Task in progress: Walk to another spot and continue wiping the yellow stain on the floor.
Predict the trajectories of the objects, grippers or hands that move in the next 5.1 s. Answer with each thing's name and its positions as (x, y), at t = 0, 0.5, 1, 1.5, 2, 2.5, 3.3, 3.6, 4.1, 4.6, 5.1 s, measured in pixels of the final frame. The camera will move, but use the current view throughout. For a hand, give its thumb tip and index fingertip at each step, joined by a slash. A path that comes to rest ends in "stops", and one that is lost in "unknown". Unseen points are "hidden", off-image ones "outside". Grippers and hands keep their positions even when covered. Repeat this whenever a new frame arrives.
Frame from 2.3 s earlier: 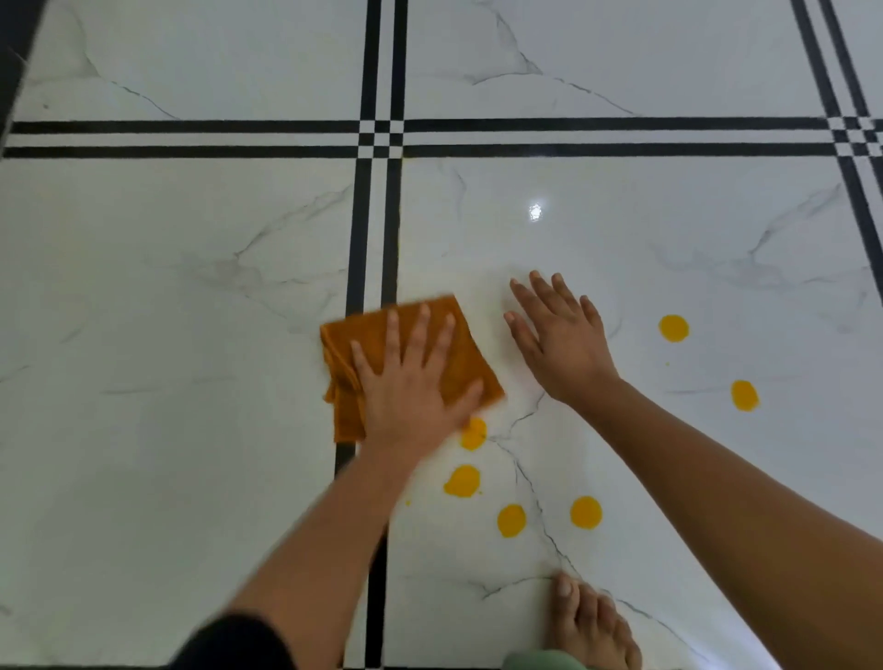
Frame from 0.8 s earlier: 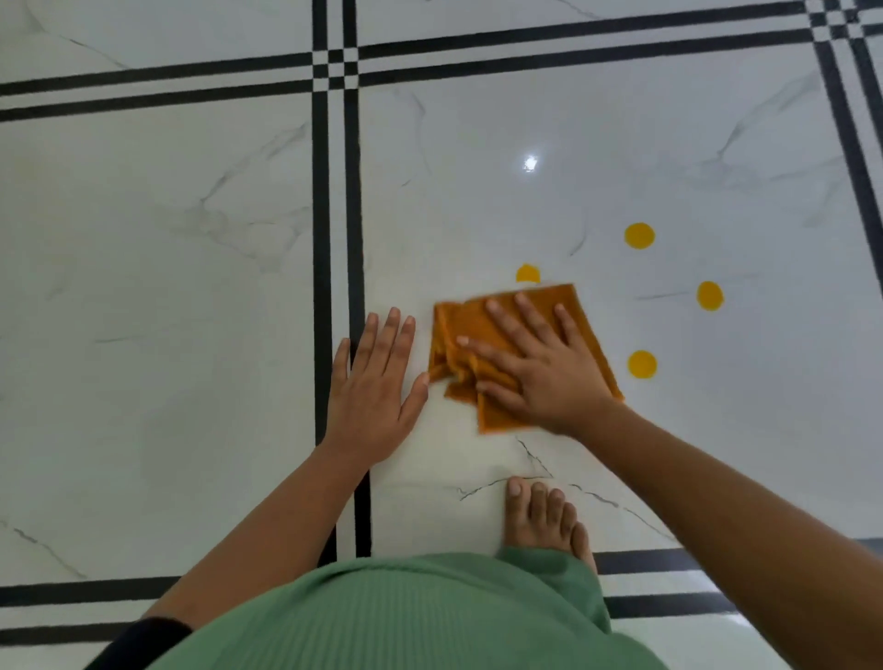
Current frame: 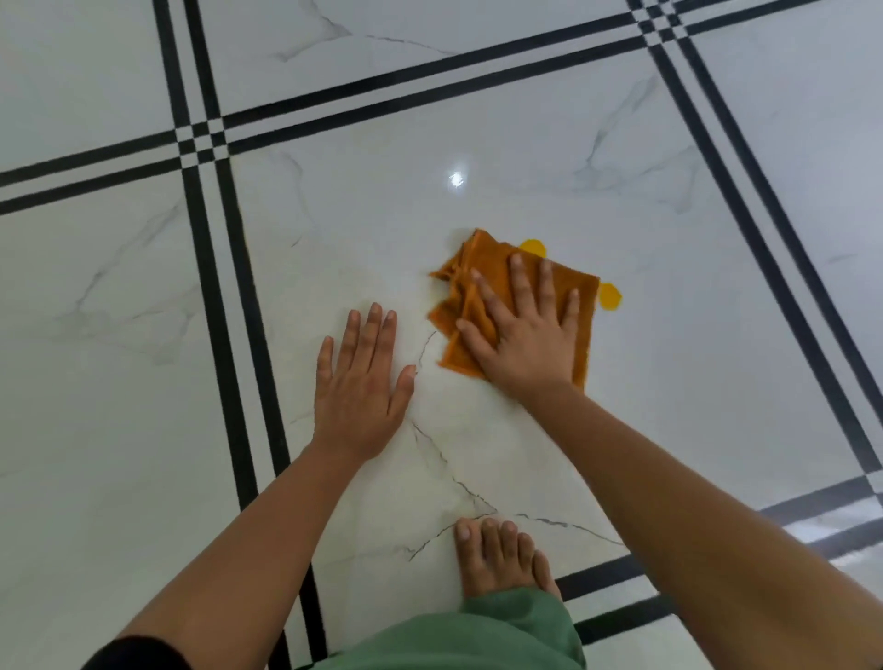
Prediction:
orange rag: (516, 309) (517, 228) (608, 295) (500, 235) (487, 163) (405, 169) (236, 293) (197, 311) (192, 350) (55, 366) (12, 345)
left hand: (407, 365)/(385, 315) (397, 287)/(374, 244) (444, 274)/(429, 230) (408, 226)/(383, 185) (482, 175)/(471, 117) (458, 197)/(446, 137) (295, 292)/(253, 245) (258, 310)/(216, 261) (261, 357)/(226, 306) (129, 358)/(80, 312) (83, 325)/(28, 293)
right hand: (462, 325)/(473, 274) (474, 238)/(481, 192) (558, 284)/(593, 248) (449, 234)/(472, 188) (530, 144)/(547, 120) (489, 165)/(501, 137) (356, 260)/(366, 224) (327, 283)/(335, 245) (269, 293)/(275, 251) (192, 325)/(195, 285) (133, 324)/(132, 282)

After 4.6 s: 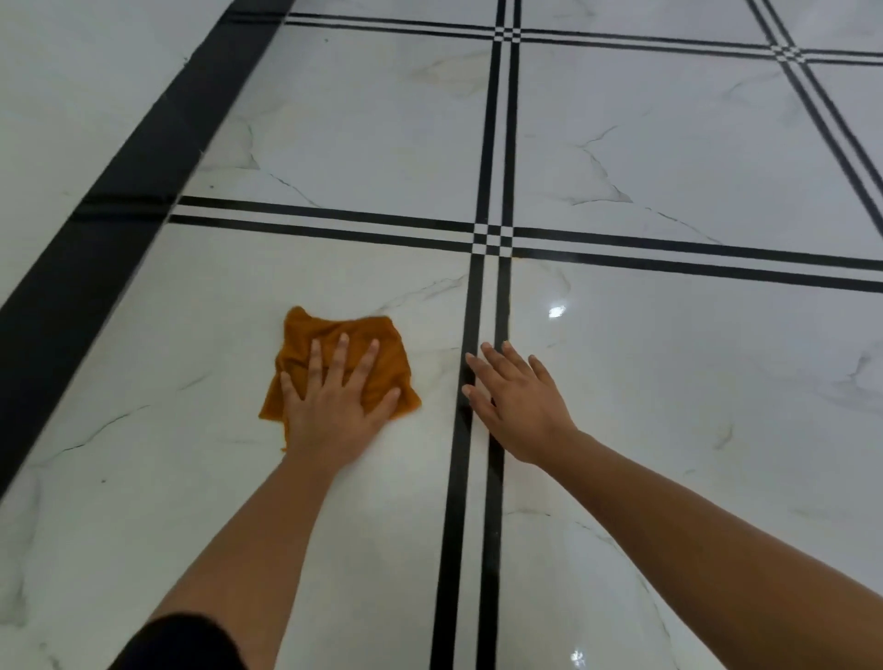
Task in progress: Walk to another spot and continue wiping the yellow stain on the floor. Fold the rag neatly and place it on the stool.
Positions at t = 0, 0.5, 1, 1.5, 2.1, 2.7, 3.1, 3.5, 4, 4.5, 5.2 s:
orange rag: (339, 369) (306, 336) (330, 405) (380, 416) (540, 388) hidden hidden hidden hidden hidden hidden
left hand: (397, 387)/(371, 333) (364, 343)/(335, 301) (398, 422)/(367, 369) (440, 431)/(417, 393) (489, 347)/(548, 369) unknown
right hand: (467, 383)/(469, 348) (414, 361)/(417, 325) (439, 380)/(443, 344) (505, 413)/(508, 383) (573, 344)/(558, 304) unknown

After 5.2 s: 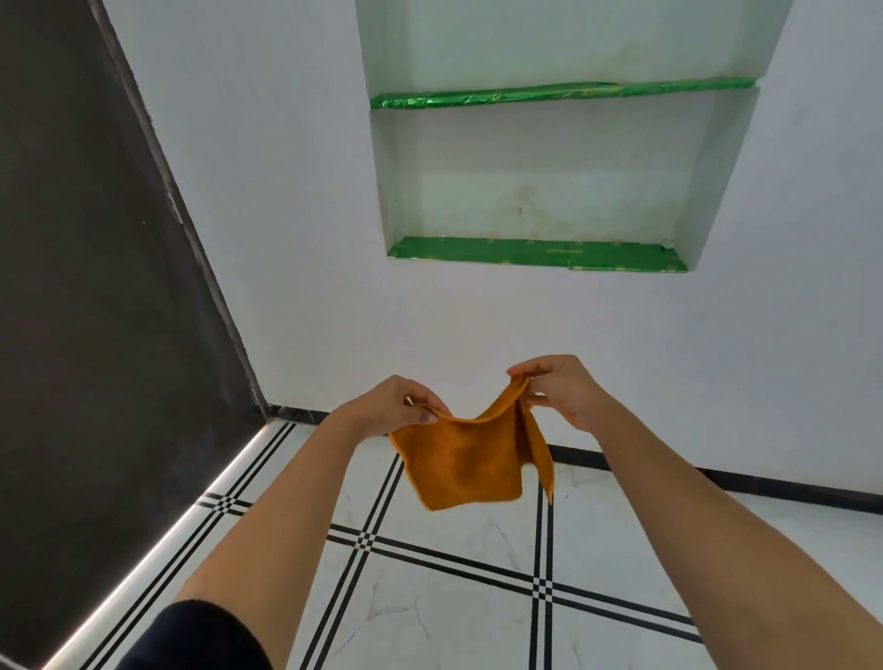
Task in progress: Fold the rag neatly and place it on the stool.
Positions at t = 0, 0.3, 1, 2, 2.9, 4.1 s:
orange rag: (472, 453) (469, 442) (480, 453) (462, 424) (465, 436) (460, 405)
left hand: (439, 413)/(449, 411) (462, 395)/(471, 373) (474, 404)/(467, 394) (468, 363)/(455, 344) (468, 353)/(467, 337) (411, 278)/(415, 279)
right hand: (526, 387)/(510, 378) (487, 383)/(479, 353) (482, 412)/(484, 396) (465, 379)/(469, 374) (472, 354)/(470, 342) (478, 371)/(475, 371)

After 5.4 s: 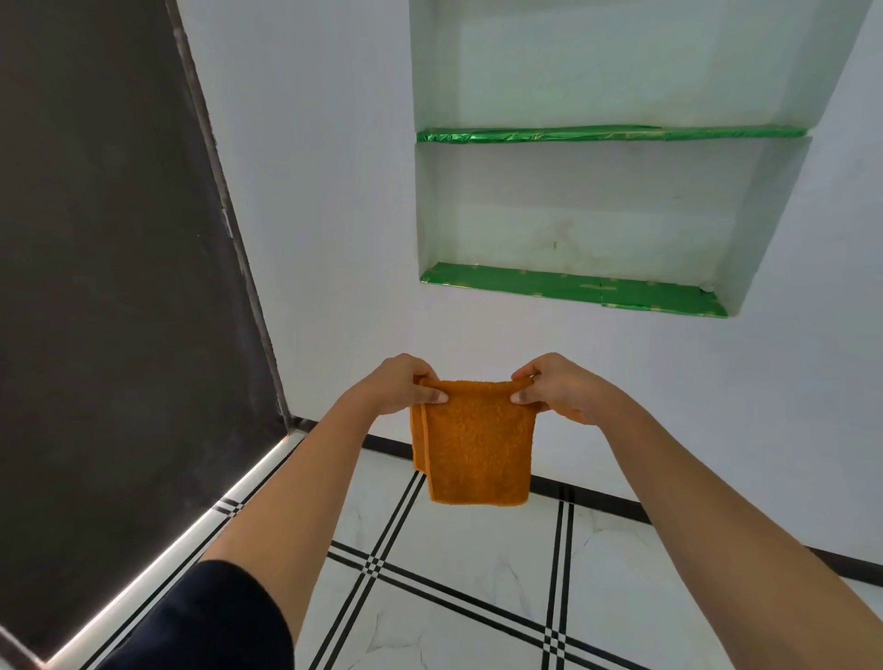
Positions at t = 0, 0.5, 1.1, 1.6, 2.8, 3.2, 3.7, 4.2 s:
orange rag: (476, 441) (465, 452) (470, 425) (466, 443) (684, 544) outside hidden hidden
left hand: (449, 395)/(441, 391) (461, 409)/(441, 400) (442, 395)/(436, 399) (465, 396)/(462, 395) (624, 476)/(612, 479) outside unknown
right hand: (511, 403)/(509, 383) (503, 428)/(507, 394) (496, 385)/(503, 376) (458, 420)/(460, 392) (684, 527)/(689, 512) outside unknown

